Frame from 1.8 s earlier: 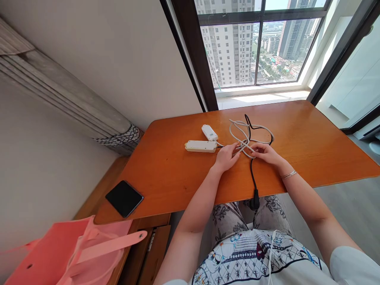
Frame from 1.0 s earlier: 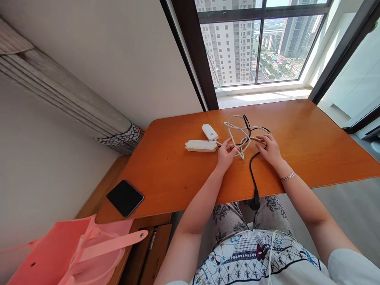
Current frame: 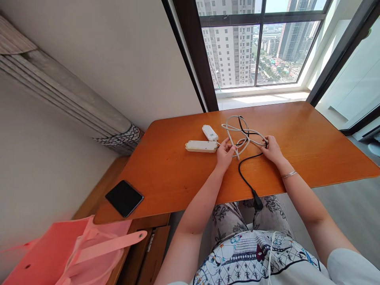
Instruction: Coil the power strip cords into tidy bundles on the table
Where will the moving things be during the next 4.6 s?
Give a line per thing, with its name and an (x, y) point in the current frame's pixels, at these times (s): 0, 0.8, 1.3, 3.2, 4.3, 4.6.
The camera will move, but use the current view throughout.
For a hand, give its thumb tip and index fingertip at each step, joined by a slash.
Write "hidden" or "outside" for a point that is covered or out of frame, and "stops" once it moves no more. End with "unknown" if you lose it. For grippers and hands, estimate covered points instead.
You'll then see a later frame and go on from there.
cream power strip with black cord: (201, 146) (201, 146) (197, 146) (201, 146) (202, 144) (198, 135)
white power strip with white cord: (210, 133) (210, 133) (209, 133) (210, 133) (216, 136) (219, 153)
left hand: (235, 144)/(231, 137) (230, 141)/(228, 142) (214, 139)/(213, 141) (249, 159)/(250, 159) (204, 149)/(205, 139) (203, 141)/(204, 131)
right hand: (261, 147)/(263, 142) (267, 140)/(262, 134) (305, 134)/(306, 131) (240, 144)/(249, 134) (242, 149)/(246, 146) (246, 153)/(247, 149)

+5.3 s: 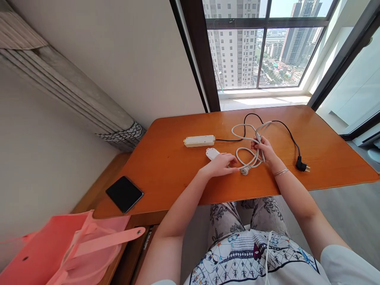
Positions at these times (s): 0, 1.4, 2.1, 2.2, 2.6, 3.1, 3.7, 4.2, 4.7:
white power strip with white cord: (214, 155) (177, 161) (181, 159) (181, 159) (182, 159) (181, 157) (181, 156) (157, 155) (164, 152)
left hand: (235, 167)/(234, 164) (202, 157)/(205, 154) (231, 148)/(232, 142) (220, 145)/(222, 140) (188, 148)/(193, 144) (190, 161)/(194, 160) (195, 159)/(197, 160) (170, 151)/(172, 152) (175, 148)/(177, 147)
right hand: (254, 147)/(255, 140) (351, 127)/(347, 124) (351, 125)/(347, 122) (347, 127)/(344, 124) (322, 132)/(324, 129) (297, 167)/(292, 159) (284, 153)/(281, 153) (326, 135)/(322, 135) unknown

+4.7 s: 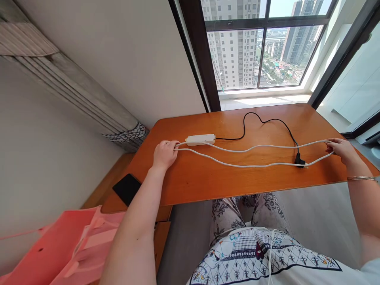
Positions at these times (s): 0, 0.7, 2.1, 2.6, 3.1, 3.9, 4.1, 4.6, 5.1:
cream power strip with black cord: (201, 139) (201, 139) (185, 138) (185, 138) (178, 139) (181, 141) stops
white power strip with white cord: (166, 150) (200, 143) (178, 153) (173, 155) (165, 159) (169, 161) (176, 160) (176, 166) (171, 176)
left hand: (177, 146)/(179, 146) (219, 138)/(219, 138) (199, 149)/(201, 149) (197, 150)/(199, 150) (191, 148)/(192, 149) (196, 154)/(196, 149) (185, 156)/(187, 148) (183, 150)/(181, 141) (203, 165)/(208, 160)

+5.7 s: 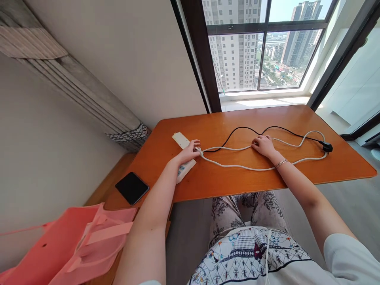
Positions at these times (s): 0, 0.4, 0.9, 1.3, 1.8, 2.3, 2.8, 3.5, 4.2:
cream power strip with black cord: (182, 141) (180, 139) (210, 140) (226, 156) (238, 173) (236, 160) (238, 163) (236, 168) (235, 175)
left hand: (198, 153)/(201, 143) (194, 149)/(196, 150) (205, 121)/(204, 126) (216, 123)/(214, 129) (227, 129)/(227, 137) (231, 135)/(228, 139) (243, 137)/(239, 145) (245, 143)/(241, 147) (199, 124)/(205, 135)
right hand: (252, 144)/(253, 144) (251, 144)/(252, 145) (248, 134)/(255, 118) (247, 132)/(246, 136) (235, 149)/(239, 152) (247, 152)/(242, 148) (243, 146)/(236, 146) (236, 136)/(246, 142) (264, 146)/(258, 144)

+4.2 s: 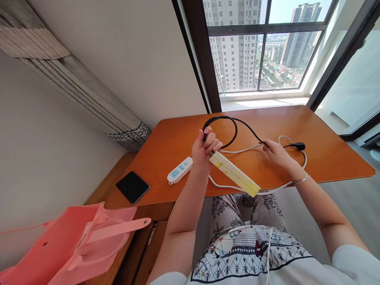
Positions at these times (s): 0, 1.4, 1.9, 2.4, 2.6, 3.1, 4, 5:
cream power strip with black cord: (235, 174) (239, 166) (239, 166) (239, 166) (239, 166) (239, 166) (240, 167) (239, 161)
left hand: (200, 124)/(206, 135) (224, 129)/(224, 139) (222, 131)/(222, 140) (222, 130)/(222, 140) (222, 130)/(222, 140) (223, 132)/(223, 140) (226, 132)/(225, 141) (209, 126)/(213, 138)
right hand: (264, 146)/(258, 143) (266, 125)/(261, 120) (283, 148)/(279, 143) (283, 141)/(284, 136) (285, 138)/(285, 135) (265, 158)/(264, 158) (268, 135)/(269, 134) (277, 135)/(273, 128)

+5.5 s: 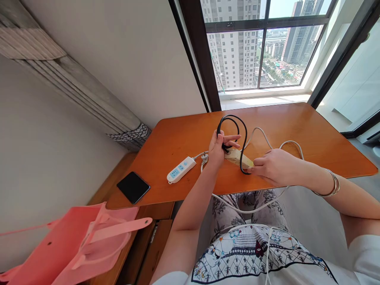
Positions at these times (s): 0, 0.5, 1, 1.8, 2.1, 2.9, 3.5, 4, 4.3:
cream power strip with black cord: (239, 159) (246, 167) (245, 183) (244, 186) (243, 186) (248, 178) (252, 180) (252, 184) (249, 183)
right hand: (257, 173)/(248, 172) (235, 143)/(227, 146) (246, 124)/(244, 128) (248, 129)/(247, 134) (250, 132)/(248, 142) (250, 145)/(246, 143) (257, 148)/(249, 142) (252, 144)/(252, 145) (257, 138)/(255, 142)

